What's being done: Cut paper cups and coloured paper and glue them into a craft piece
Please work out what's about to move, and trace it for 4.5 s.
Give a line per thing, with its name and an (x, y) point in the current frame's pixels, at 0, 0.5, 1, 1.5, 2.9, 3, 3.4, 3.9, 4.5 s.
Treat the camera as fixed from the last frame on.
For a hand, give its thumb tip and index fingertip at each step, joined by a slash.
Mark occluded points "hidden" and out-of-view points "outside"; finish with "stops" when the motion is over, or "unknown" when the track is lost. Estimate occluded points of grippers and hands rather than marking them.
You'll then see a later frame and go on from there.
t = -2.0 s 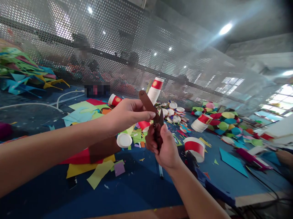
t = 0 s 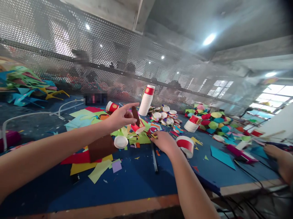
small thread snips: (152, 133) (160, 124) (149, 124) (153, 125) (151, 122) (152, 122) (164, 119) (150, 132) (146, 130)
brown paper strip: (136, 116) (136, 103) (150, 105) (152, 111) (146, 117) (147, 117) (141, 120) (131, 157) (129, 157)
left hand: (138, 122)/(139, 105) (132, 104)/(130, 101) (142, 109)/(139, 107) (142, 112)/(141, 112) (143, 117)/(142, 117) (143, 117)/(142, 117) (139, 119)/(141, 117) (131, 164)/(135, 158) (128, 161)/(131, 158)
right hand: (150, 138)/(152, 135) (159, 114)/(150, 118) (151, 123)/(143, 127) (152, 125)/(148, 126) (150, 123)/(146, 128) (152, 121)/(145, 126) (162, 120)/(160, 121) (146, 133)/(149, 134) (143, 132)/(149, 136)

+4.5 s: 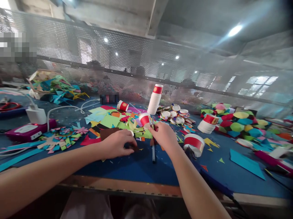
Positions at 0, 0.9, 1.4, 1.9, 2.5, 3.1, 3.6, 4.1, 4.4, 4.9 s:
small thread snips: (152, 125) (151, 122) (145, 128) (139, 133) (138, 135) stops
white paper cup bottom: (130, 133) (127, 134) (123, 129) (124, 129) (124, 131) stops
left hand: (133, 150)/(135, 148) (126, 138)/(129, 121) (121, 134)/(129, 120) (121, 136)/(126, 119) (121, 135)/(129, 124) (122, 135)/(130, 125) (122, 136)/(131, 125) (122, 137)/(130, 124) stops
right hand: (149, 126)/(154, 131) (145, 123)/(147, 122) (142, 129)/(142, 130) (135, 135)/(142, 142) (136, 136)/(141, 144) (136, 136)/(142, 145) stops

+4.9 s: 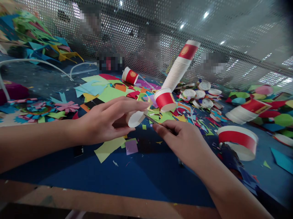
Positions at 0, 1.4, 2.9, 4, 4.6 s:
small thread snips: (156, 122) (155, 123) (151, 122) (151, 123) (159, 117)
white paper cup bottom: (136, 117) (136, 112) (135, 114) (135, 115) (129, 103)
left hand: (132, 126)/(151, 105) (136, 120)/(148, 102) (129, 116)/(151, 107) (131, 119)/(150, 106) (124, 108)/(136, 89)

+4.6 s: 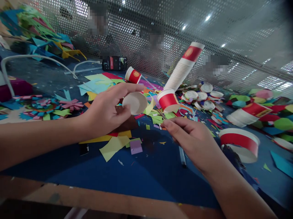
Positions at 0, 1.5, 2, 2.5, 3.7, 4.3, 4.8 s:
small thread snips: (164, 117) (160, 124) (159, 124) (160, 126) (172, 117) (186, 110) (166, 120)
white paper cup bottom: (135, 103) (137, 120) (137, 121) (137, 122) (144, 116) (156, 126) (147, 95)
left hand: (130, 107)/(142, 89) (138, 118)/(143, 98) (139, 118)/(146, 102) (139, 120)/(146, 105) (142, 113)/(147, 104) (149, 128)/(152, 114) (144, 108)/(135, 99)
right hand: (163, 121)/(168, 135) (156, 127)/(163, 134) (157, 128)/(164, 136) (157, 128)/(165, 138) (151, 125)/(168, 122) (166, 111)/(175, 117) (163, 113)/(160, 127)

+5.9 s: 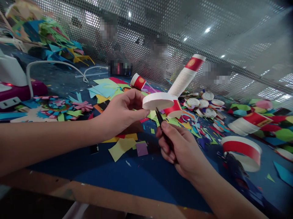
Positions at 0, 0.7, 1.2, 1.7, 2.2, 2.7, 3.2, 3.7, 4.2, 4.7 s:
small thread snips: (163, 125) (161, 123) (161, 121) (163, 122) (163, 122) (163, 122) (162, 121) (163, 119) (186, 120) (185, 119)
white paper cup bottom: (158, 101) (157, 101) (150, 93) (154, 98) (156, 101) (157, 101) (157, 102) (154, 102) (149, 98) (162, 115)
left hand: (154, 112)/(147, 106) (155, 114)/(145, 107) (149, 104)/(140, 101) (152, 108)/(145, 104) (151, 109)/(150, 105) (149, 109)/(150, 105) (149, 109)/(150, 104) (149, 110)/(145, 108) (148, 102)/(143, 100) (160, 122)/(151, 118)
right hand: (158, 119)/(158, 137) (157, 119)/(160, 137) (159, 120)/(155, 133) (158, 119)/(157, 132) (157, 119)/(157, 132) (158, 117)/(157, 131) (158, 117)/(158, 133) (158, 119)/(160, 132) (164, 120)/(176, 130) (161, 126)/(176, 130)

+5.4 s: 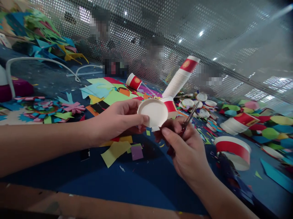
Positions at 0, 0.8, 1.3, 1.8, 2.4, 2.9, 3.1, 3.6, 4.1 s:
small thread snips: (186, 123) (175, 124) (168, 126) (176, 122) (199, 119) (179, 120) (176, 122) (170, 123) (169, 124)
white paper cup bottom: (152, 114) (154, 121) (154, 121) (157, 121) (152, 117) (148, 132) (148, 135) (144, 134) (143, 136)
left hand: (153, 119)/(152, 114) (159, 121)/(152, 111) (155, 125)/(154, 109) (162, 124)/(152, 113) (151, 115)/(154, 109) (146, 124)/(155, 121) (146, 126)/(156, 124) (147, 124)/(155, 123) (147, 125)/(154, 130)
right hand: (162, 127)/(175, 133) (153, 129)/(166, 130) (152, 130)/(153, 121) (151, 133)/(163, 125) (167, 122)/(176, 117) (156, 122)/(165, 123) (155, 127)/(163, 126) (151, 131)/(164, 127) (154, 129)/(166, 132)

